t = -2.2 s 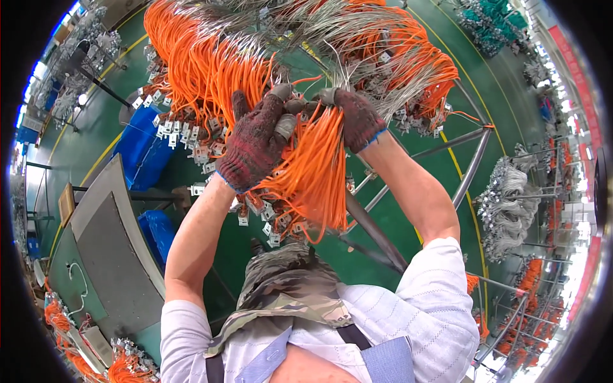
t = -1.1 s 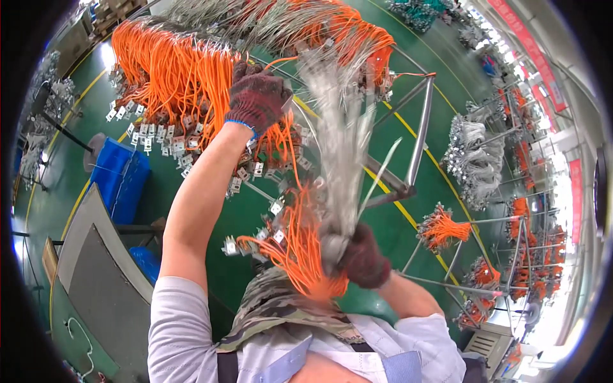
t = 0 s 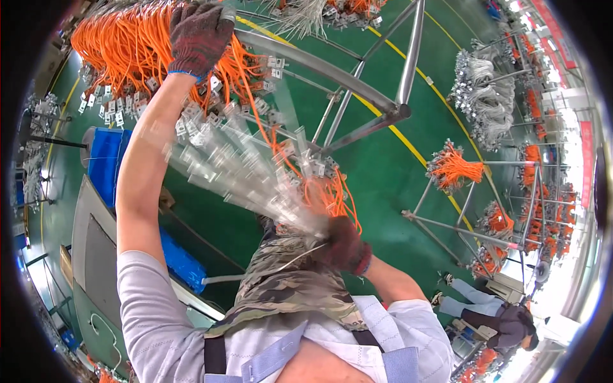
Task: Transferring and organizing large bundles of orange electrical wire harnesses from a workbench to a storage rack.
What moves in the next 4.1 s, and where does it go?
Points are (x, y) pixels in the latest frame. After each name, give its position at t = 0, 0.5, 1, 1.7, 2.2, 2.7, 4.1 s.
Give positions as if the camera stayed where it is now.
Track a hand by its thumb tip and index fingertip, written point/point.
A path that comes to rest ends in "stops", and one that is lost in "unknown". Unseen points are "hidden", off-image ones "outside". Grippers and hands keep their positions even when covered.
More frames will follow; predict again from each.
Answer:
orange wire harness bundle: (324, 213) (330, 245) (335, 243) (332, 226) (278, 241) (254, 264) (127, 376)
left hand: (226, 15)/(229, 10) (276, 134)/(274, 130) (266, 182)/(267, 178) (315, 256)/(318, 225) (262, 215)/(267, 191) (246, 269)/(248, 258) unknown
right hand: (307, 244)/(303, 225) (334, 239)/(327, 229) (337, 207)/(331, 199) (321, 173)/(318, 165) (226, 216)/(217, 200) (182, 267)/(162, 227) unknown

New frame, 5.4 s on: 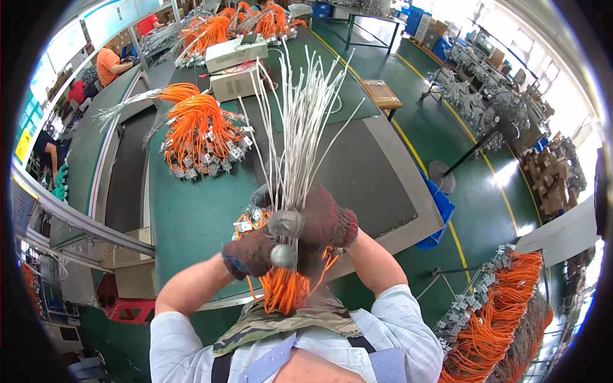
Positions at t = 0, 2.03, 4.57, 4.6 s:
orange wire harness bundle: (284, 263) (294, 273) (265, 126) (265, 126)
left hand: (299, 261)/(311, 236) (331, 244)/(327, 249) (273, 96)/(282, 102) (281, 101)/(289, 109)
right hand: (276, 223)/(264, 198) (319, 126)/(292, 138) (355, 250)/(365, 237) (371, 266)/(382, 254)

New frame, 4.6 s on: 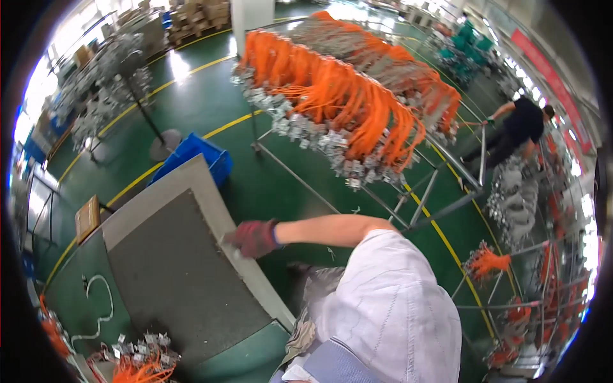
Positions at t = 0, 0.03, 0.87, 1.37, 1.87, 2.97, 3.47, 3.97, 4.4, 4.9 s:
orange wire harness bundle: (383, 129) (383, 129) (383, 129) (402, 133) (386, 118) (427, 159) (424, 214) (434, 223) (430, 222) (426, 215)
left hand: (111, 350)/(114, 340) (114, 343)/(117, 334) (389, 118)/(366, 107) (392, 123)/(368, 103) (388, 127)/(376, 117) (432, 134)/(420, 127) (393, 120)/(400, 106) (391, 118)/(401, 100) (396, 128)/(393, 102) (383, 144)/(376, 133)
right hand: (236, 262)/(220, 250) (250, 243)/(236, 230) (404, 114)/(398, 114) (409, 106)/(398, 105) (393, 88)/(379, 87) (426, 142)/(422, 131) (435, 196)/(433, 188) (442, 203)/(442, 197) (439, 206)/(439, 188) (434, 201)/(433, 181)

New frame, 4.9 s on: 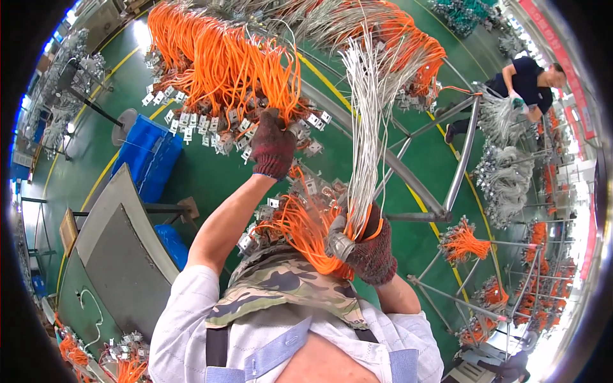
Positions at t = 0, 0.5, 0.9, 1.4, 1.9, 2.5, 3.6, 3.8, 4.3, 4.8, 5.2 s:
orange wire harness bundle: (333, 247) (319, 235) (299, 239) (284, 269) (270, 259) (261, 237) (251, 238) (269, 241) (275, 243) (300, 234) (303, 254)
left hand: (289, 131)/(276, 117) (346, 203)/(354, 174) (327, 213)/(334, 207) (315, 239)/(321, 233) (306, 240)/(319, 243) (293, 250)/(303, 253) (304, 233)/(310, 233) (316, 243)/(322, 243) (325, 245)/(328, 247) (345, 222)/(345, 219) (284, 159)/(276, 156)
right hand: (335, 240)/(342, 204) (305, 238)/(317, 208) (323, 275)/(321, 242) (311, 101)/(276, 94) (297, 98)/(266, 102) (281, 119)/(252, 117) (371, 114)/(348, 115) (287, 89)/(227, 122) (348, 100)/(325, 88) (308, 273)/(303, 242) (308, 257)/(303, 233)

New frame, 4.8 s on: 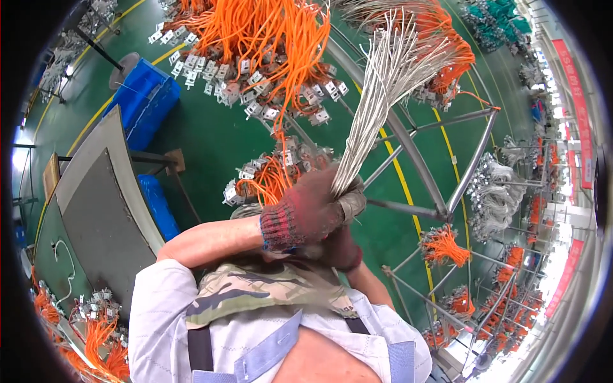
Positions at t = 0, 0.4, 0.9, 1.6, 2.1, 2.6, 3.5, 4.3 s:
orange wire harness bundle: (311, 206) (311, 229) (341, 210) (371, 288) (186, 312) (79, 231) (82, 340) (71, 314)
left hand: (355, 201)/(354, 197) (292, 121)/(283, 117) (247, 101)/(247, 95) (250, 79)/(239, 71) (96, 231)/(157, 112) unknown
right hand: (299, 248)/(299, 214) (303, 231)/(303, 204) (341, 202)/(350, 179) (369, 269)/(384, 214) (235, 292)/(195, 223) (125, 208)/(113, 135) (87, 314)/(68, 314) (117, 188)/(115, 181)

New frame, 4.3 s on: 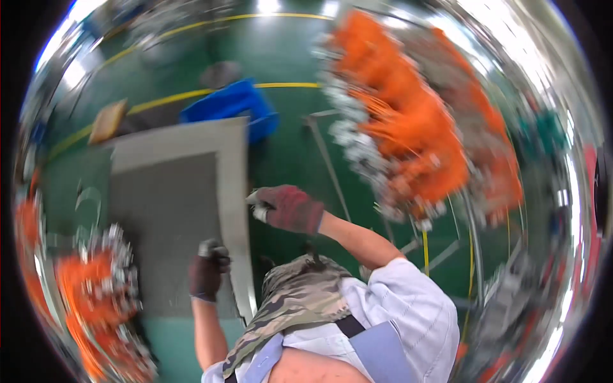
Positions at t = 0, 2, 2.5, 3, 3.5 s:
orange wire harness bundle: hidden (445, 174) (449, 174) (455, 184) (465, 187)
left hand: (205, 243)/(216, 245) (437, 200)/(435, 185) (459, 175)/(457, 156) (440, 153)/(441, 145) (452, 169)/(451, 140)
right hand: (261, 211)/(256, 201) (452, 146)/(453, 146) (452, 146)/(447, 145) (464, 146)/(453, 149) (473, 155)/(467, 158)

